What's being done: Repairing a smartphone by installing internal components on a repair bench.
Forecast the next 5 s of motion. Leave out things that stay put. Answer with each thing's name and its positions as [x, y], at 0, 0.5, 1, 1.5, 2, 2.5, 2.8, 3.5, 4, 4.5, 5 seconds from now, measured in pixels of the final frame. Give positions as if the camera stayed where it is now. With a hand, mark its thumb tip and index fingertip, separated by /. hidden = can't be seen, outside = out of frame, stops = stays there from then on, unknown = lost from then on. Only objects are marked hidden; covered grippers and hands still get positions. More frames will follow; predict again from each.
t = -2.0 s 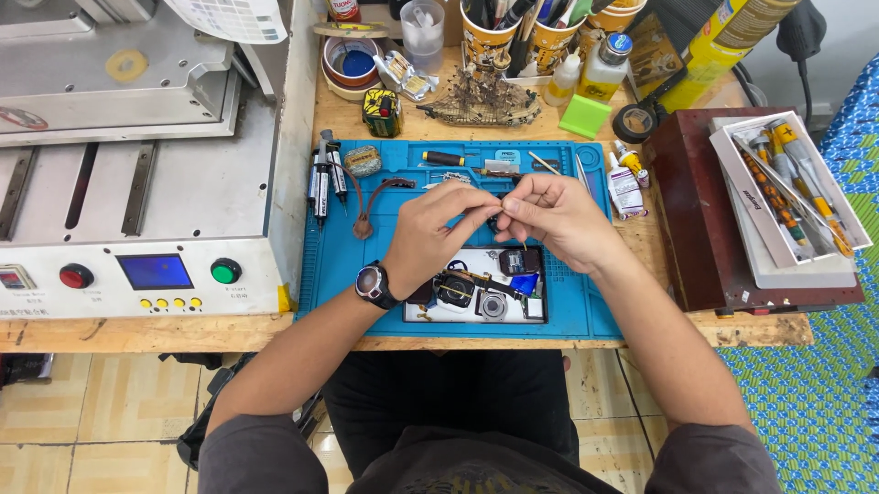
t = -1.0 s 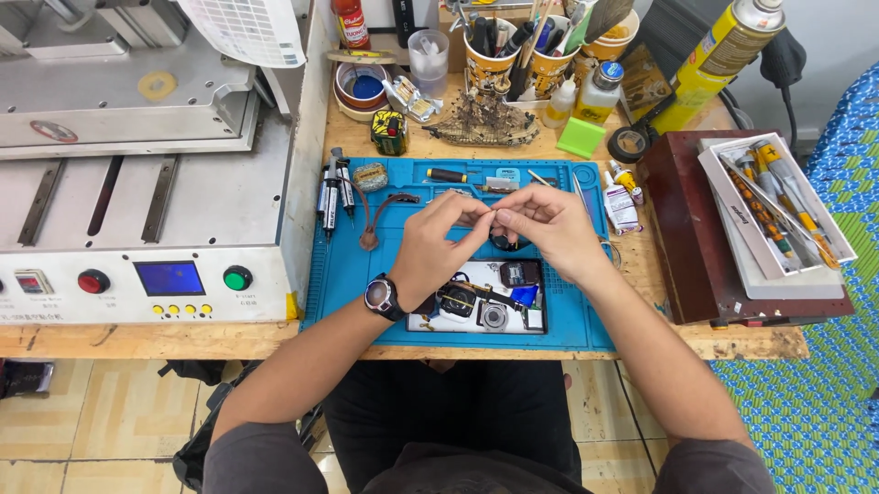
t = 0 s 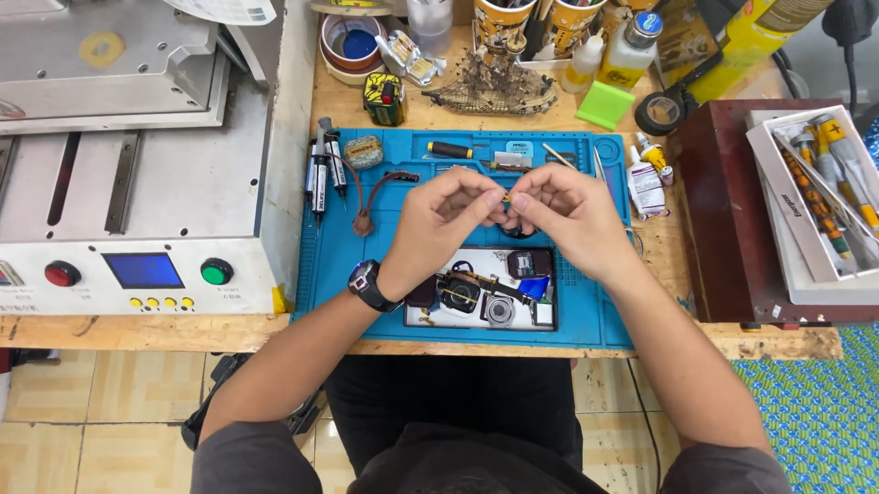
tiny component with thin strand: [505, 199] [509, 195] [508, 193] [507, 194] [509, 202] [510, 206] stops
left hand: [498, 195]/[503, 191] [501, 198]/[502, 189] [500, 201]/[501, 192] [498, 201]/[499, 192] [502, 210]/[507, 201] stops

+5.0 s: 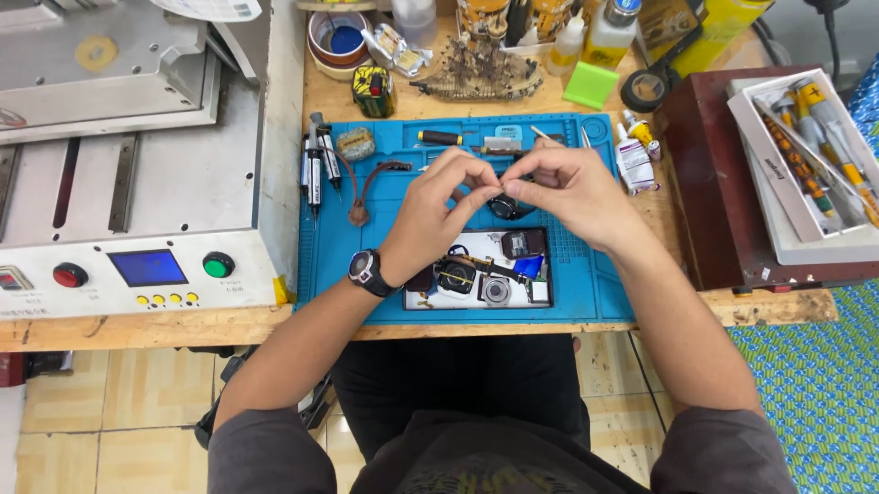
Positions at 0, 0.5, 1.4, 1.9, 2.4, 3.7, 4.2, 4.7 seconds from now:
tiny component with thin strand: [501, 185] [501, 182] [502, 181] [504, 156] [508, 146] [499, 182] stops
left hand: [495, 185]/[496, 184] [497, 193]/[490, 172] [493, 185]/[501, 177] [474, 164]/[476, 162] [466, 157]/[468, 158] [487, 182]/[487, 180] stops
right hand: [504, 192]/[501, 181] [508, 179]/[503, 181] [510, 182]/[506, 183] [534, 148]/[531, 154] [556, 131]/[551, 138] [512, 182]/[508, 181] [506, 184]/[497, 180] [515, 177]/[511, 180]

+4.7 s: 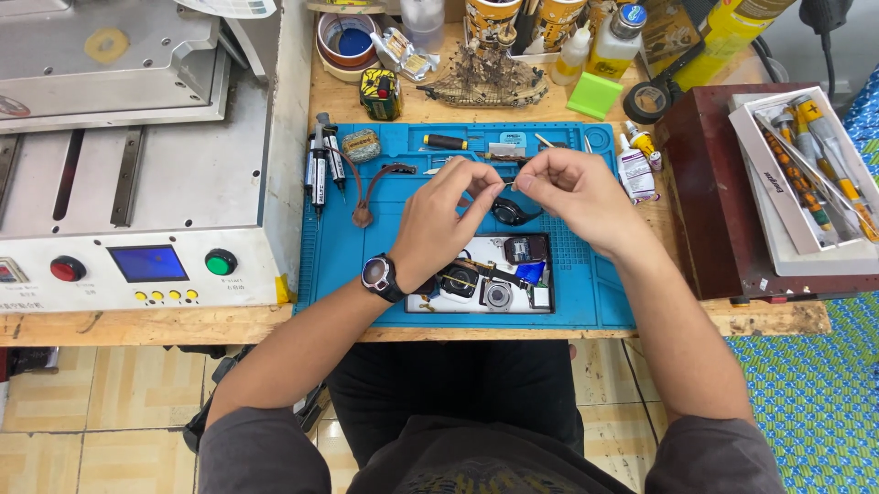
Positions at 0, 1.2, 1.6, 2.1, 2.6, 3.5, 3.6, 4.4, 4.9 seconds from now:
tiny component with thin strand: [508, 184] [509, 176] [509, 172] [507, 181] [505, 188] [500, 191] [512, 209] [517, 243] [524, 247]
left hand: [497, 187]/[498, 185] [494, 183]/[496, 179] [492, 182]/[491, 179] [494, 182]/[493, 179] [507, 201]/[504, 156] [489, 197]/[488, 195] [497, 215]/[495, 211] [500, 251]/[494, 251] [514, 252]/[513, 249]
right hand: [522, 181]/[518, 183] [525, 161]/[520, 164] [534, 155]/[528, 159] [521, 169]/[515, 173] [508, 186]/[503, 187] [513, 194]/[511, 186] [524, 211]/[524, 206] [541, 236]/[539, 234] [527, 245]/[524, 234]

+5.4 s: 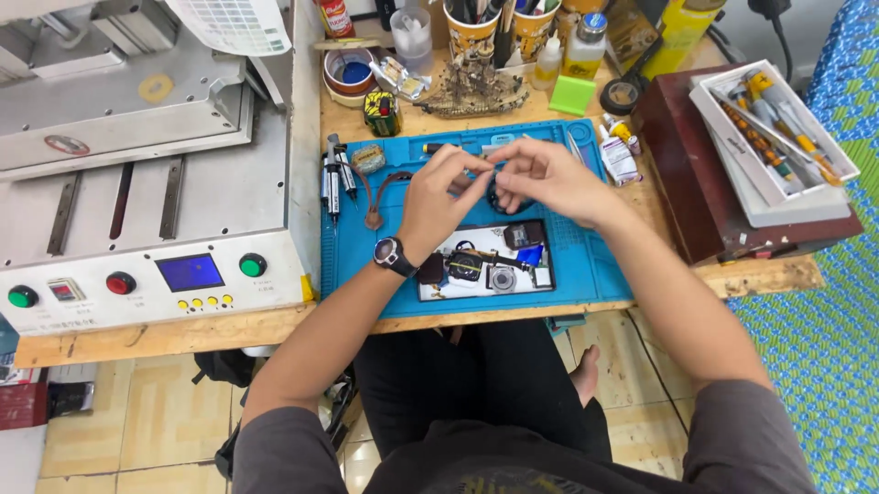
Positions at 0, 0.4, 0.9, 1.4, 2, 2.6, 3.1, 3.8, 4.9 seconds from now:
right hand: [499, 179]/[487, 160] [506, 177]/[503, 165] [507, 167]/[508, 158] [505, 172]/[502, 165] [503, 180]/[492, 160] [498, 181]/[493, 169] [502, 174]/[500, 169] [510, 177]/[505, 175] [510, 179]/[506, 165]

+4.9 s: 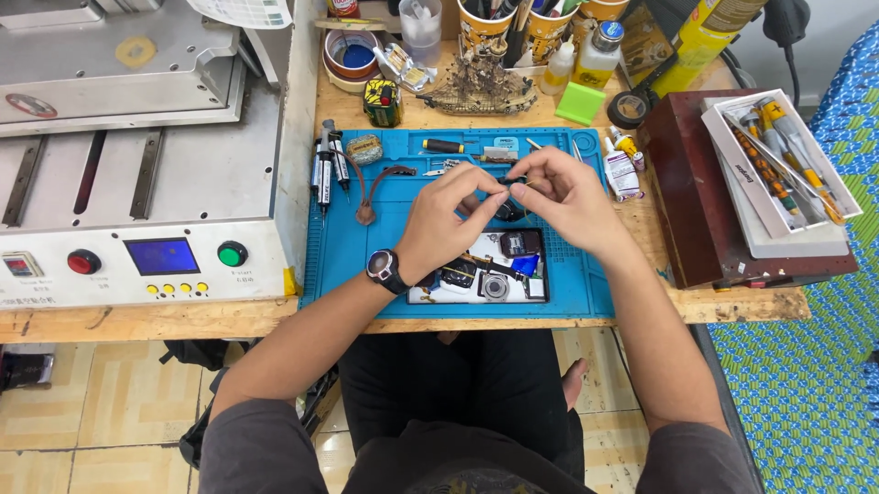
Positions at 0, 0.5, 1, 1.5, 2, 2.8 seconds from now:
tiny component with thin strand: [508, 187] [504, 189] [511, 191] [506, 196] [506, 188] [533, 245]
left hand: [497, 195]/[503, 191] [495, 194]/[498, 200] [500, 195]/[506, 195] [499, 196]/[504, 202] [500, 189]/[505, 194] [535, 256]/[523, 231]
right hand: [514, 189]/[511, 175] [515, 184]/[513, 177] [519, 194]/[510, 175] [513, 196]/[510, 188] [512, 189]/[508, 183] [584, 132]/[584, 128]

